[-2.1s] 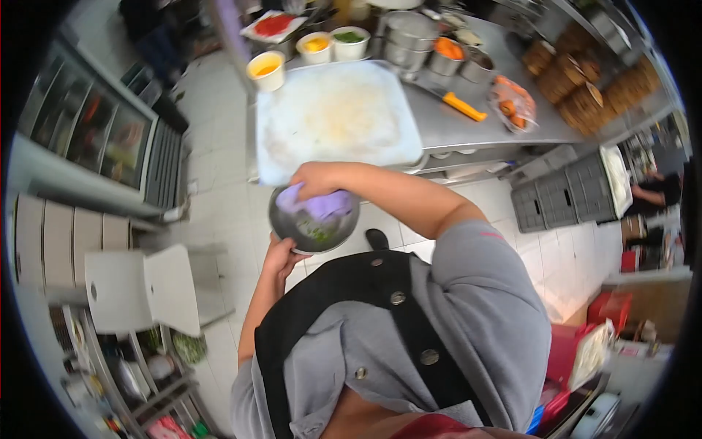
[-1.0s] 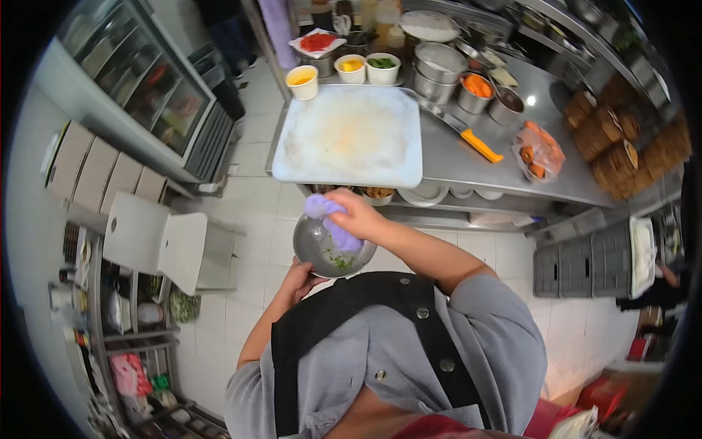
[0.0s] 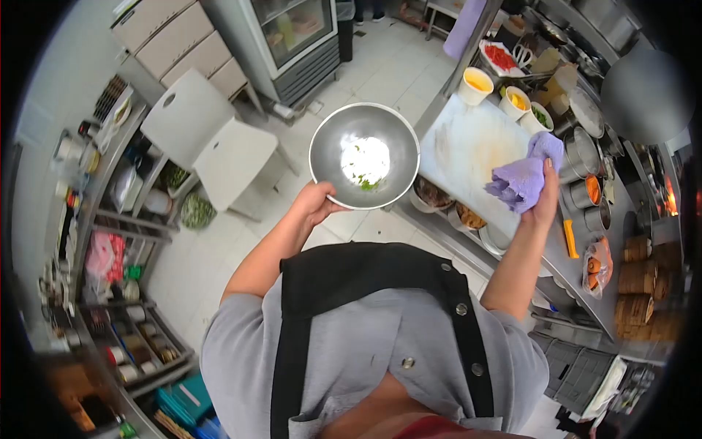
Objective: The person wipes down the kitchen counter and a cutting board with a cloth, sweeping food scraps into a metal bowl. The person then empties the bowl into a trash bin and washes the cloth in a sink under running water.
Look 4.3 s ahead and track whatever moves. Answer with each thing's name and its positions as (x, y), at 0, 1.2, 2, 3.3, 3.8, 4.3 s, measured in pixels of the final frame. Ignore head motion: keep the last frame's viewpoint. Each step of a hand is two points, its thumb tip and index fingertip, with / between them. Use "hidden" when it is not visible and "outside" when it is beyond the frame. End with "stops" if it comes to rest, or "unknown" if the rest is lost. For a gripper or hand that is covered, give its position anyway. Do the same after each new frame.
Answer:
large steel mixing bowl: (364, 156) (340, 0) outside outside outside outside
purple cleaning cloth: (525, 176) (397, 72) (410, 20) outside outside outside
left hand: (337, 189)/(346, 180) (330, 24)/(336, 29) outside outside outside outside
right hand: (546, 158)/(536, 149) (398, 74)/(401, 72) (410, 20)/(409, 19) outside outside outside

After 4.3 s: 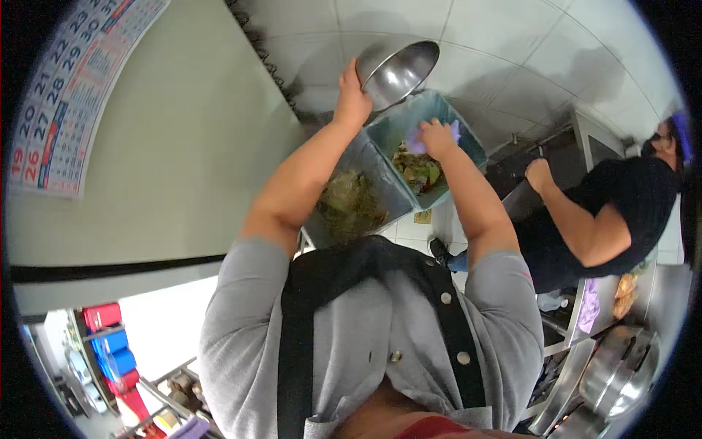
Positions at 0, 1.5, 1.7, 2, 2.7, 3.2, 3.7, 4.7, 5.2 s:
large steel mixing bowl: (398, 74) (145, 362) (133, 368) (122, 392) outside outside stops
purple cleaning cloth: (428, 137) (188, 299) (181, 290) (161, 282) hidden hidden hidden (157, 356) (187, 366)
left hand: (362, 93)/(354, 62) (161, 377)/(153, 378) (149, 379)/(146, 383) (129, 390)/(134, 397) (146, 437)/outside outside (144, 428)/(145, 427) (130, 345)/(134, 347) (139, 351)/(146, 352)
right hand: (427, 143)/(422, 140) (183, 299)/(188, 294) (175, 287)/(174, 278) (165, 284)/(163, 279) (126, 293)/(126, 292) (123, 325)/(123, 325) (135, 343)/(135, 343) (153, 352)/(158, 354) (187, 368)/(194, 373)

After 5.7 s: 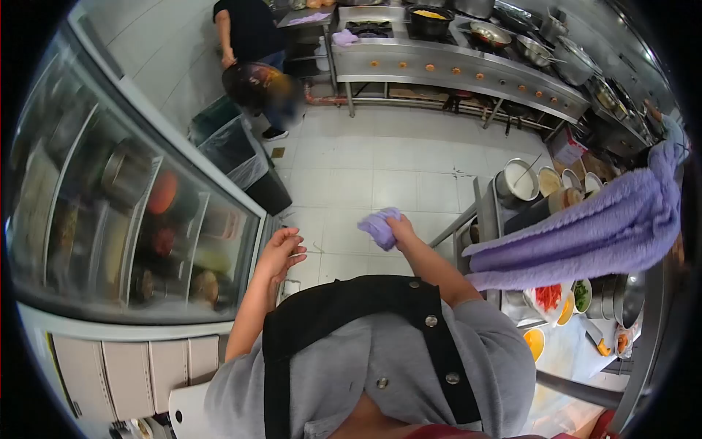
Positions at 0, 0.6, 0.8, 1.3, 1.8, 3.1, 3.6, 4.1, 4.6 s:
purple cleaning cloth: (380, 227) (408, 176) (415, 170) (425, 133) hidden (381, 120) (402, 120) (416, 121) (423, 125)
left hand: (298, 237)/(298, 230) (328, 122)/(327, 119) (332, 105)/(332, 104) (326, 76)/(324, 77) (320, 63)/(317, 63) (270, 100)/(266, 100) (300, 77)/(297, 77) (319, 70)/(317, 69) (334, 66)/(331, 65)
right hand: (386, 218)/(385, 213) (415, 166)/(410, 166) (421, 162)/(419, 163) (427, 124)/(430, 127) (400, 100)/(402, 98) (382, 117)/(384, 114) (406, 112)/(410, 116) (420, 112)/(428, 118) (426, 115)/(433, 121)

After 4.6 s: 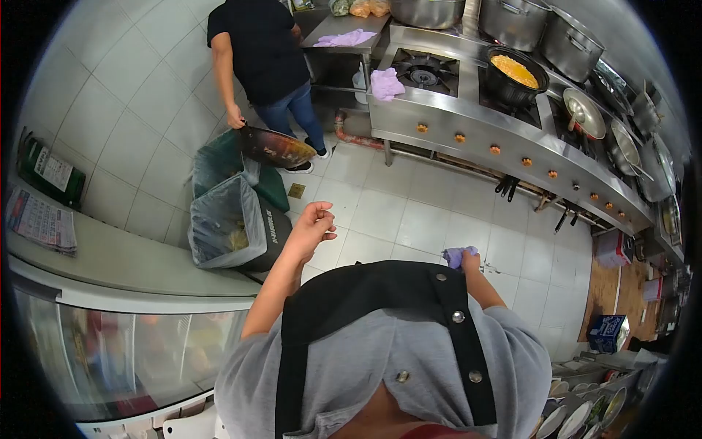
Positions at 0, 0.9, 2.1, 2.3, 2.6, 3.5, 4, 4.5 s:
purple cleaning cloth: (455, 257) (450, 259) (430, 256) (426, 258) (423, 261) (398, 259) (418, 253) (447, 251)
left hand: (330, 219)/(330, 207) (318, 227)/(315, 212) (297, 254)/(300, 243) (293, 261)/(295, 252) (278, 269)/(280, 260) (256, 265)/(257, 254) (279, 242)/(280, 230) (320, 217)/(318, 204)
right hand: (463, 249)/(471, 251) (457, 251)/(464, 251) (434, 251)/(446, 248) (430, 254)/(442, 250) (424, 259)/(437, 253) (400, 250)/(412, 245) (424, 244)/(435, 242) (452, 241)/(461, 242)

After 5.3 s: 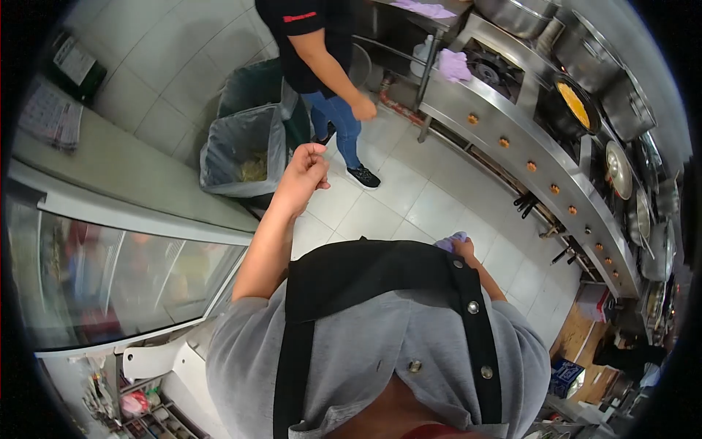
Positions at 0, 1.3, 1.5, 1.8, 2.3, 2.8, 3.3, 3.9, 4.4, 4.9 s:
purple cleaning cloth: (450, 243) (350, 138) (359, 108) (354, 44) outside outside outside outside outside outside
left hand: (326, 163)/(324, 150) (245, 138)/(247, 130) (259, 89)/(259, 84) (270, 42)/(270, 39) outside outside outside outside outside outside
right hand: (452, 240)/(460, 239) (351, 128)/(357, 126) (363, 96)/(368, 95) (358, 36)/(361, 36) outside outside outside outside outside outside

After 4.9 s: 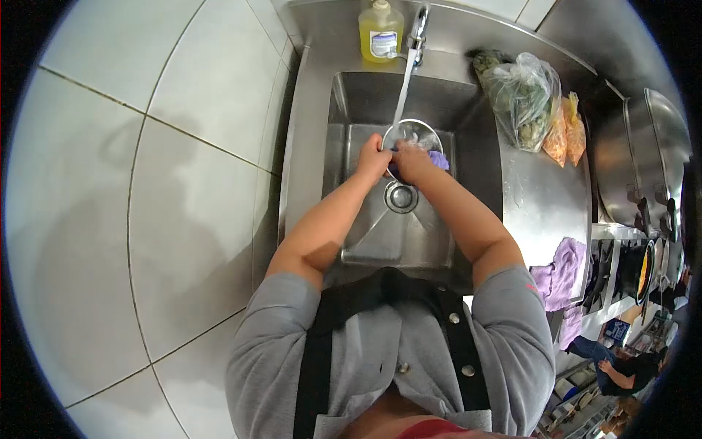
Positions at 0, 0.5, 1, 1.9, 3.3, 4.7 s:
purple cleaning cloth: (431, 161) (422, 136) (385, 152) (394, 157) (396, 144) (396, 129)
small steel pot with a sponge: (412, 146) (378, 98) (327, 54) stops
left hand: (388, 151)/(381, 149) (349, 100)/(341, 99) (303, 76)/(298, 74) (384, 139)/(396, 145) (387, 126)/(396, 130) (391, 135)/(384, 120)
right hand: (396, 165)/(392, 153) (426, 122)/(425, 112) (386, 131)/(390, 130) (374, 147)/(378, 146) (390, 139)/(397, 132) (395, 131)/(391, 118)

